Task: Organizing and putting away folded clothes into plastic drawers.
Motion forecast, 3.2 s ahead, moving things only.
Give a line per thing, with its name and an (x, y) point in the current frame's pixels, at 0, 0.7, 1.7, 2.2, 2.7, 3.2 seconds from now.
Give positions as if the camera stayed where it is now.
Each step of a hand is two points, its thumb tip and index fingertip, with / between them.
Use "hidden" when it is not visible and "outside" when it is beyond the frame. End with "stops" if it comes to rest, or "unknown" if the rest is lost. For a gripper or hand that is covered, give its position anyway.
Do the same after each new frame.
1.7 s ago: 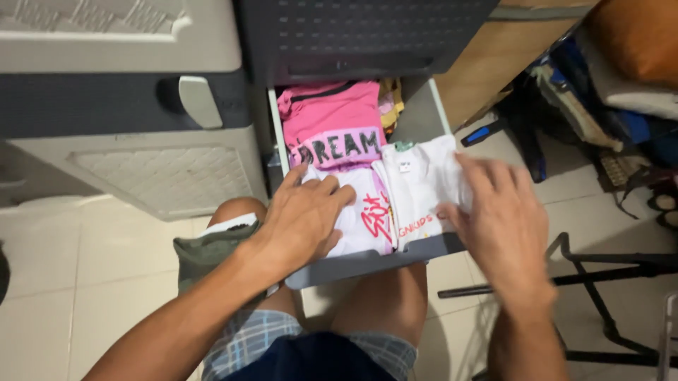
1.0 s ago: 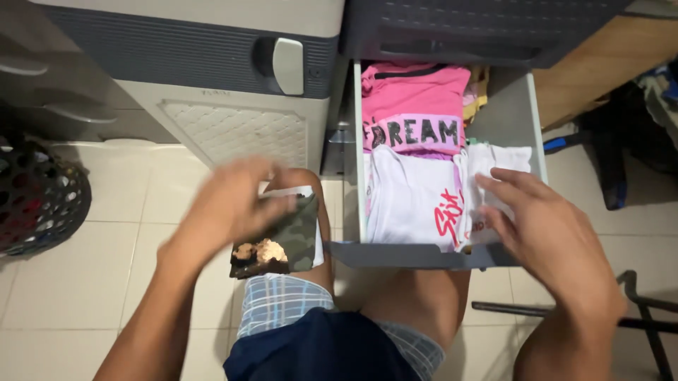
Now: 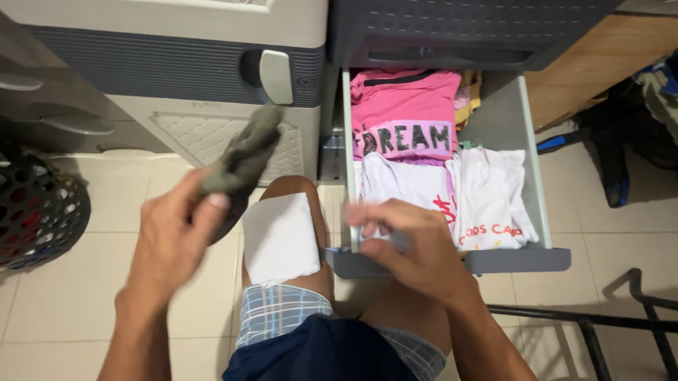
green camouflage shirt: (242, 164) (398, 117) (373, 122) stops
plain white folded garment: (281, 238) (281, 238) (278, 246) (255, 204) (292, 204) (330, 221)
left hand: (231, 200)/(232, 165) (401, 149)/(400, 118) (292, 246)/(283, 207) (206, 203)/(241, 186) (230, 182)/(292, 169) (280, 216)/(327, 191)
right hand: (363, 244)/(354, 200) (414, 137)/(420, 103) (412, 164)/(394, 126) (382, 191)/(371, 173) (338, 250)/(342, 199) (345, 235)/(364, 191)

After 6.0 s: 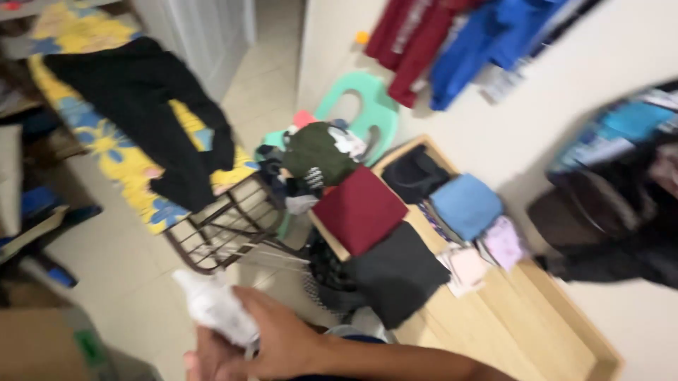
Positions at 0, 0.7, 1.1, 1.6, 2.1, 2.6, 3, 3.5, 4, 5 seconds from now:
plain white folded garment: (217, 307) (404, 183) (402, 169) (402, 169) (402, 169) (402, 169) hidden hidden hidden hidden
clothes stack topped with light blue shorts: (466, 206) (466, 206) (466, 206) (473, 202) (474, 163) (230, 282) outside outside outside outside
left hand: outside/(232, 340) (352, 239)/(355, 232) (338, 241)/(340, 236) (320, 252)/(324, 247) (327, 244)/(332, 239) outside/(173, 318) outside outside outside outside
right hand: (226, 373)/(220, 297) (440, 180)/(438, 173) (468, 198)/(449, 201) (478, 197)/(469, 192) (475, 164)/(469, 167) (249, 279)/(220, 298) outside outside outside outside

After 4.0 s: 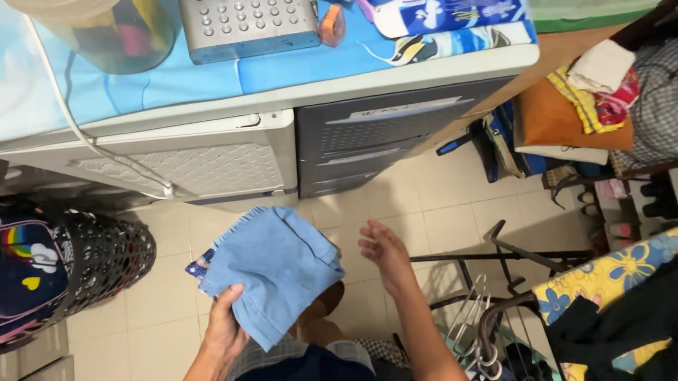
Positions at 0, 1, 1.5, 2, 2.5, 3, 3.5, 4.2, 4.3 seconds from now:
clothes stack topped with light blue shorts: (271, 273) (279, 285) (246, 275) (239, 258) (334, 178) (448, 11) outside stops
gray plastic drawer: (358, 160) (361, 168) (364, 178) (367, 215) (384, 195) stops
black folded garment: hidden hidden (373, 161) (373, 161) (373, 161) (373, 161) (360, 160) (338, 153) (326, 140)
left hand: (238, 285)/(246, 269) (242, 307)/(254, 288) (214, 302)/(223, 287) (214, 276)/(223, 261) (296, 195)/(299, 179) (422, 21)/outside (317, 151)/(319, 146) (342, 182)/(319, 153) (318, 165)/(295, 136)
right hand: (377, 229)/(369, 223) (379, 162)/(369, 170) (376, 186)/(357, 189) (378, 213)/(358, 215) (394, 216)/(379, 192) (454, 21)/(482, 2) (347, 182)/(375, 156) (352, 218)/(345, 185) (371, 207)/(365, 193)

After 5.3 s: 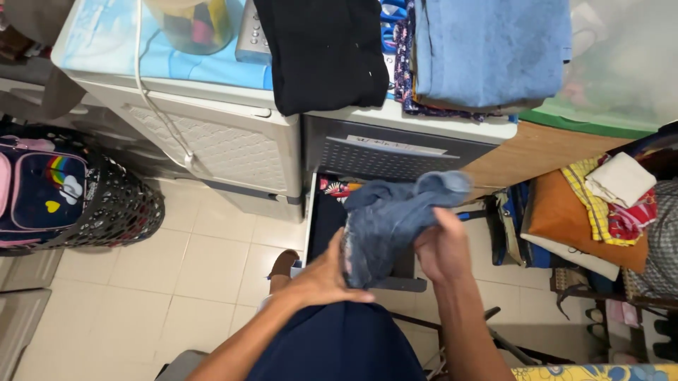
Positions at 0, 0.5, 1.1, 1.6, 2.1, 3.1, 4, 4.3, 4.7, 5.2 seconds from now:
blue denim shorts: (392, 222) (406, 212) (383, 240) (356, 268) (294, 245) (274, 260) (286, 236) (268, 227) (253, 239) (273, 202)
navy folded garment: (325, 224) (325, 224) (325, 224) (325, 224) (325, 224) (325, 224) (325, 224) (325, 224) (360, 185) (391, 183)
left hand: (369, 300)/(339, 230) (319, 189)/(315, 173) (302, 244)/(301, 222) (329, 213)/(335, 161) (284, 216)/(271, 184) (267, 291)/(268, 268) (264, 251)/(268, 253) (254, 228)/(261, 224) (237, 246)/(241, 238) (263, 206)/(265, 196)
right hand: (434, 210)/(419, 197) (493, 215)/(529, 200) (468, 199)/(449, 184) (384, 182)/(363, 169) (361, 141)/(349, 132) (303, 263)/(296, 245) (305, 246)/(312, 242) (344, 212)/(353, 212) (355, 192)/(376, 180) (422, 200)/(404, 178)

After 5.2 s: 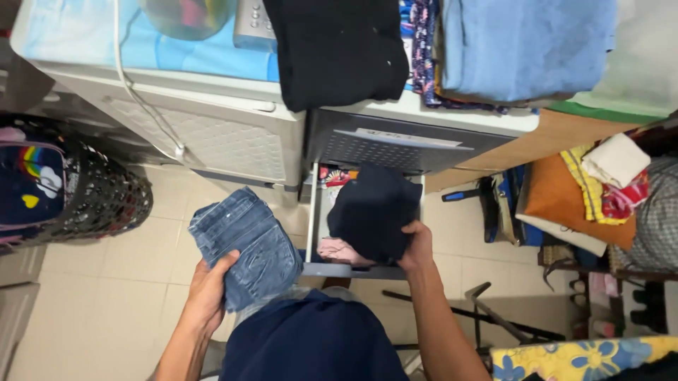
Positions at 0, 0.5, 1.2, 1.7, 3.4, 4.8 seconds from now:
blue denim shorts: (246, 247) (299, 282) (281, 220) (283, 243) hidden hidden
navy folded garment: (374, 213) (291, 212) (213, 246) (229, 286) hidden (318, 274)
light pink garment: (339, 251) (339, 251) (339, 251) (400, 215) (405, 207) (407, 212)
left hand: (235, 252)/(240, 240) (264, 242)/(273, 224) (206, 347)/(231, 315) (210, 334)/(233, 300) unknown
right hand: (407, 228)/(387, 206) (333, 246)/(325, 208) (402, 190)/(401, 169) (412, 218)/(416, 200) (418, 230)/(414, 202) (346, 277)/(350, 248)

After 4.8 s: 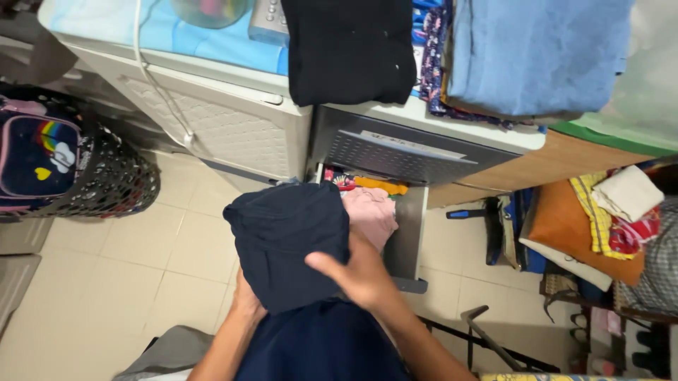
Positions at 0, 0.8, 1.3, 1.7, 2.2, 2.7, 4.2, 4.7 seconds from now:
blue denim shorts: hidden (241, 230) (225, 262) (216, 269) (214, 273) (216, 271) (350, 233) (442, 223)
navy folded garment: (288, 243) (349, 217) (357, 229) (352, 236) (348, 231) (352, 222) hidden (352, 211)
left hand: (255, 244)/(274, 232) (217, 230)/(226, 221) (199, 264)/(210, 254) (189, 271)/(204, 260) (187, 273)/(201, 262) (187, 274)/(201, 264) (334, 217)/(335, 204) (338, 215)/(334, 203)
right hand: (314, 254)/(324, 225) (383, 224)/(391, 223) (384, 217)/(399, 216) (352, 231)/(363, 236) (346, 228)/(365, 230) (354, 222)/(363, 217) (368, 231)/(363, 215) (448, 218)/(473, 201)

